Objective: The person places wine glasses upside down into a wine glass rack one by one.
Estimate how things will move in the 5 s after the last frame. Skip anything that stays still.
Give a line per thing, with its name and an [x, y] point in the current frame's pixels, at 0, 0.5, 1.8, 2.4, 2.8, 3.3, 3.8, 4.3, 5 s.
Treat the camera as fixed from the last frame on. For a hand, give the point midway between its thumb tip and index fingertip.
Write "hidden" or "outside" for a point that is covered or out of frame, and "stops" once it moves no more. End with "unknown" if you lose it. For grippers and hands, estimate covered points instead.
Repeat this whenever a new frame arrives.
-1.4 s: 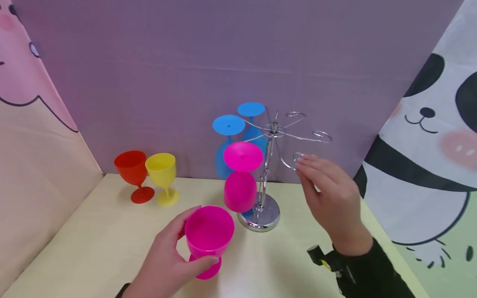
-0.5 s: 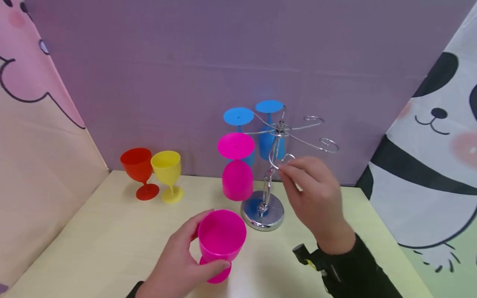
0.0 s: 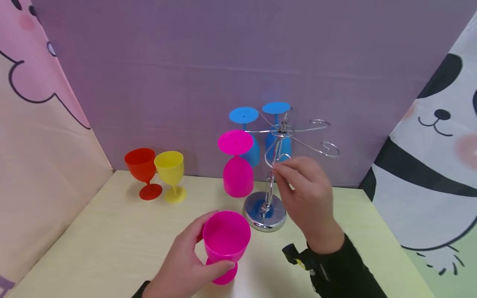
pink plastic wine glass: [226, 244] [227, 245] [216, 236] [217, 226] [220, 230] [213, 218] [224, 221] [233, 222] [242, 224]
left hand: [230, 233] [230, 233] [217, 226] [202, 215] [197, 218] [190, 213] [202, 216] [211, 219] [216, 221]
right hand: [273, 169] [268, 169] [275, 207] [284, 198] [274, 199] [248, 221] [270, 215] [273, 210] [282, 207]

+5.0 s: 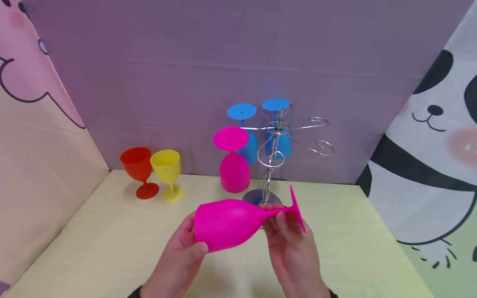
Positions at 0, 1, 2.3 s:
pink plastic wine glass: [238, 222] [246, 250] [220, 229]
left hand: [212, 219] [236, 244] [216, 230]
right hand: [279, 205] [260, 234] [233, 227]

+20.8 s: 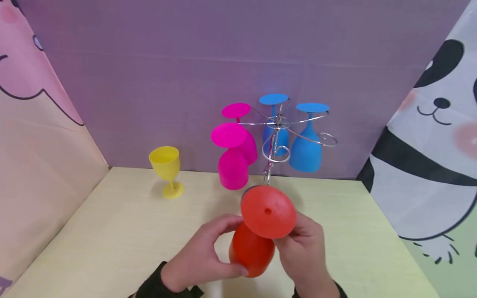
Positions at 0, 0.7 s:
red plastic wine glass: [256, 241] [249, 232]
left hand: [252, 241] [246, 231]

